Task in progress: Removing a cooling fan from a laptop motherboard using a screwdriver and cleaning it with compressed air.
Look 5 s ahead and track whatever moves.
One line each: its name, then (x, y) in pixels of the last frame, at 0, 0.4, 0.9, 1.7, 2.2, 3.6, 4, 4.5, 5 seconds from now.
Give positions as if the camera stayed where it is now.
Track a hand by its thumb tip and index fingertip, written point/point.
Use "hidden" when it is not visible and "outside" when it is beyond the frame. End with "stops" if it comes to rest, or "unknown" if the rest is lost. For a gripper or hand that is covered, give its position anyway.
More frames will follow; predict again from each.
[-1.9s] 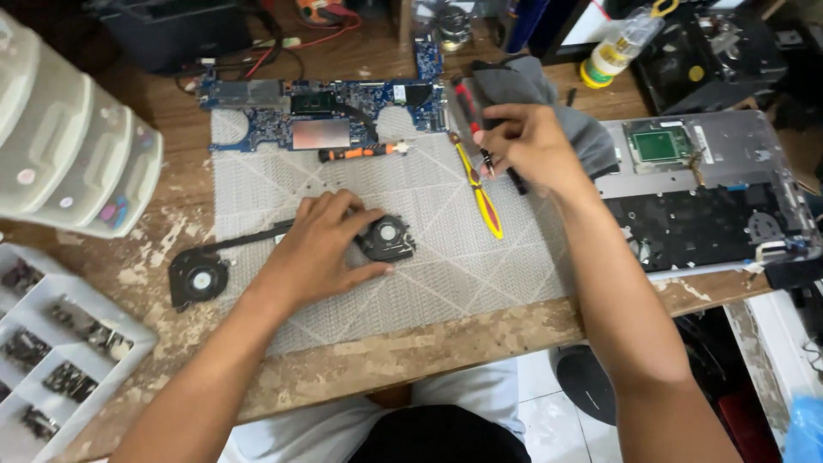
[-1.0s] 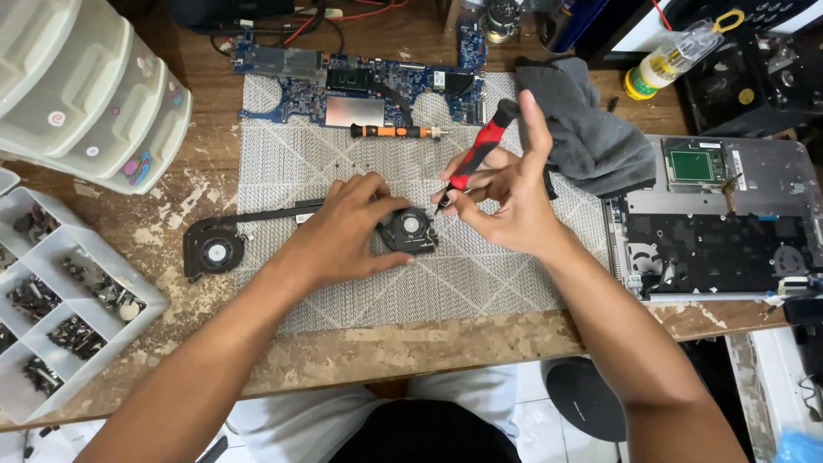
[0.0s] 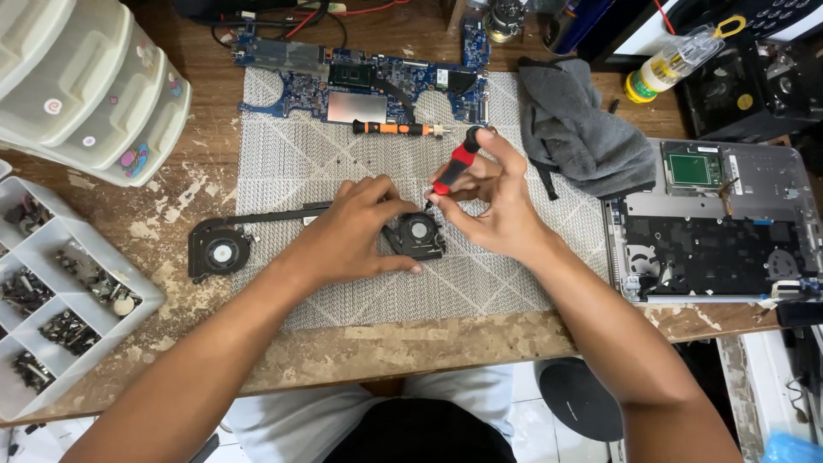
red and black screwdriver: (457, 165) (454, 165) (461, 162) (457, 165) (457, 166) (563, 100) (541, 72) (523, 60) (546, 63)
right hand: (442, 200)/(483, 132) (441, 196)/(477, 132) (441, 197)/(488, 127) (441, 198)/(483, 131) (443, 196)/(485, 133) (541, 98)/(606, 89) (531, 76)/(549, 77) (526, 77)/(532, 78) (544, 73)/(556, 74)

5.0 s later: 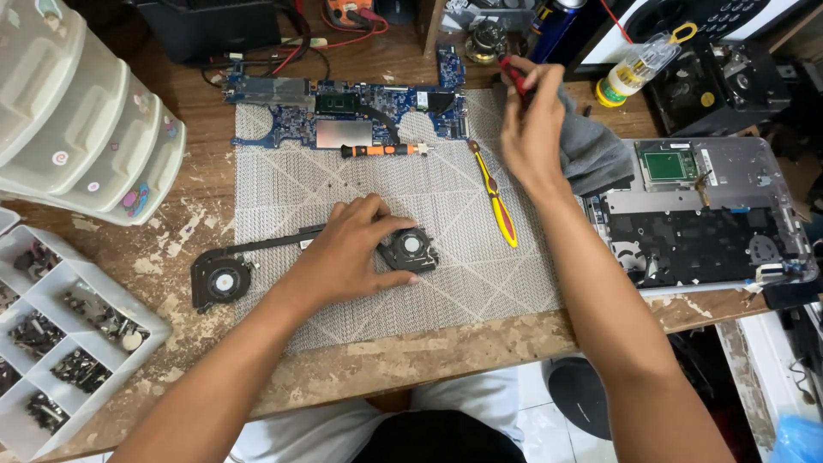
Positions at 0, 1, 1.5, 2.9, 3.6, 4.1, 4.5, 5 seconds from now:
red and black screwdriver: (517, 80) (519, 83) (541, 77) (581, 94) (507, 133) (495, 159) (495, 159) (486, 140)
left hand: (414, 286)/(416, 224) (417, 285)/(418, 225) (418, 286)/(419, 224) (477, 80)/(479, 78) (485, 42)/(493, 13) (495, 65)/(508, 48) (462, 173)/(463, 167) (427, 222)/(430, 215)
right hand: (516, 89)/(527, 89) (522, 90)/(539, 86) (548, 79)/(570, 83) (570, 103)/(603, 61) (499, 147)/(512, 109) (504, 136)/(514, 119) (503, 144)/(511, 133) (485, 153)/(490, 142)

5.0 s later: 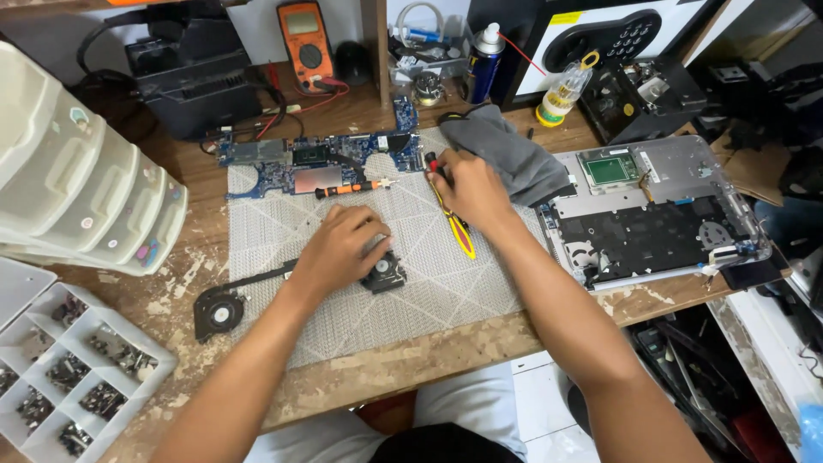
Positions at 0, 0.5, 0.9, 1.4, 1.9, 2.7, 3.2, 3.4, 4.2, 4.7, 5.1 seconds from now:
red and black screwdriver: (435, 168) (434, 168) (432, 176) (421, 185) stops
orange and black screwdriver: (350, 189) (350, 189) (350, 189) (350, 189) (384, 177) (383, 205) (373, 217) (370, 216) (364, 228) stops
left hand: (388, 243)/(389, 237) (384, 240)/(386, 238) (368, 239)/(372, 232) (347, 232)/(350, 228) (350, 275)/(350, 251) (342, 271)/(344, 254) (342, 272)/(346, 258) (343, 271)/(347, 259) (343, 273)/(348, 263) (342, 271)/(347, 263) (356, 269)/(353, 253)
right hand: (435, 179)/(439, 170) (431, 181)/(437, 166) (425, 189)/(430, 168) (373, 204)/(362, 189) (386, 197)/(397, 139) (380, 228)/(394, 170) (374, 239)/(385, 186) (371, 238)/(380, 188) (367, 245)/(369, 204) stops

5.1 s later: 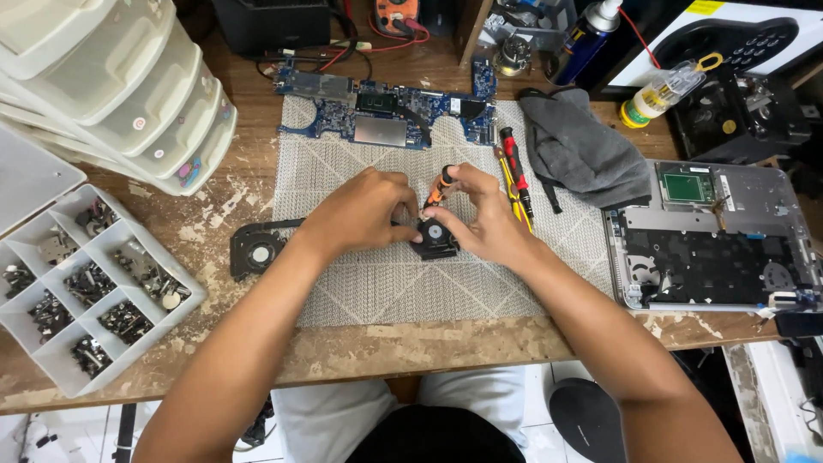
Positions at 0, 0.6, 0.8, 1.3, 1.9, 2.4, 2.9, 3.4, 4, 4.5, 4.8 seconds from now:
orange and black screwdriver: (438, 190) (434, 197) (434, 196) (428, 200) (427, 204) (431, 202) (454, 184) (466, 174) (461, 177) (472, 165) (472, 165)
left hand: (416, 238)/(414, 220) (417, 238)/(420, 217) (416, 239)/(419, 220) (415, 241)/(420, 219) (415, 241)/(416, 225) (415, 241)/(419, 227) (416, 238)/(421, 216) (417, 229)/(415, 224) (420, 226)/(413, 223) (426, 197)/(428, 192) (422, 194)/(427, 187)
right hand: (436, 211)/(452, 171) (433, 214)/(443, 175) (436, 215)/(447, 179) (437, 220)/(434, 177) (434, 223)/(429, 191) (431, 226)/(434, 182) (446, 200)/(473, 157) (454, 195)/(489, 145) (452, 196)/(479, 149) (460, 183)/(493, 135) (463, 181)/(495, 134)

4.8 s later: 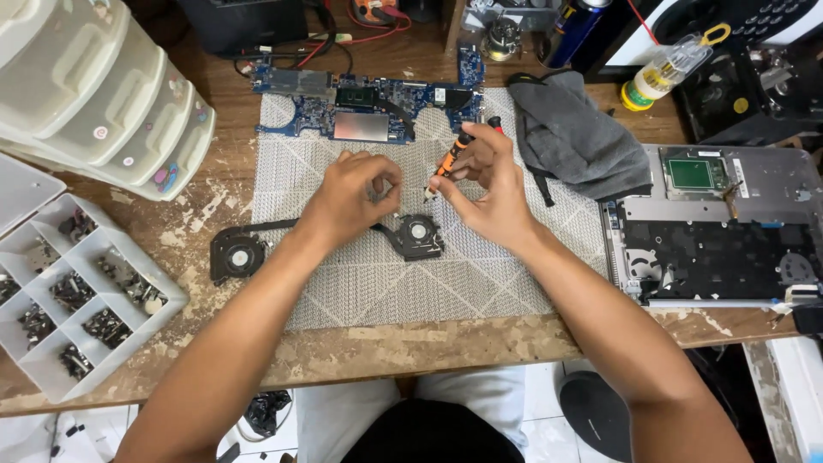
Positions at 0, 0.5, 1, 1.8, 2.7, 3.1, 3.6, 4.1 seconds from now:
orange and black screwdriver: (449, 161) (449, 162) (447, 165) (445, 172) (445, 176) (441, 176) (433, 187) (430, 186)
black dual cooling fan assembly with heat pipe: (298, 225) (298, 225) (298, 225) (312, 225) (318, 218) stops
left hand: (399, 192)/(403, 185) (396, 191)/(406, 183) (396, 189)/(411, 180) (388, 205)/(399, 198) (417, 234)/(416, 211) stops
right hand: (441, 177)/(470, 127) (442, 181)/(469, 130) (442, 182)/(467, 131) (437, 193)/(471, 135) (432, 191)/(461, 147) (431, 193)/(454, 147) (430, 205)/(437, 170) (430, 205)/(432, 165)

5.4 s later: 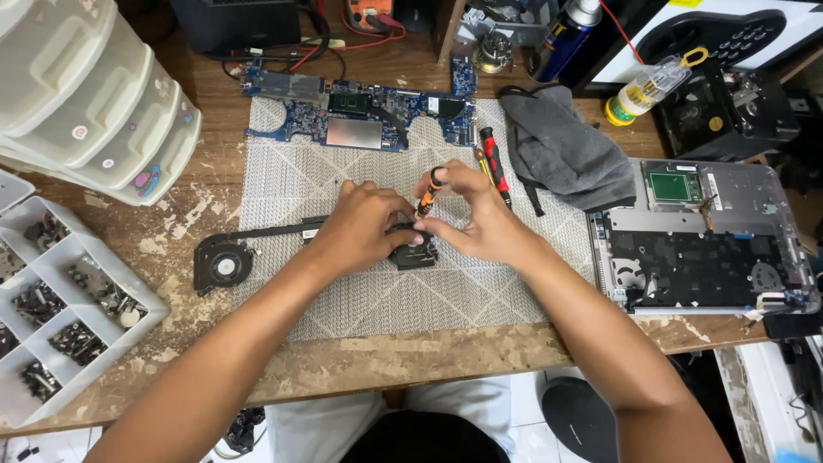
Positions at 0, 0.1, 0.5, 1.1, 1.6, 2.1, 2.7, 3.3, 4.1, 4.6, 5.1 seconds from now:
right hand: (420, 217)/(431, 172) (429, 210)/(442, 171) (435, 208)/(446, 166) (422, 214)/(437, 167) (432, 207)/(446, 161) (437, 209)/(443, 163) (429, 207)/(445, 156) (427, 214)/(442, 164) (426, 213)/(437, 164) (426, 211)/(435, 154) (430, 216)/(430, 160)

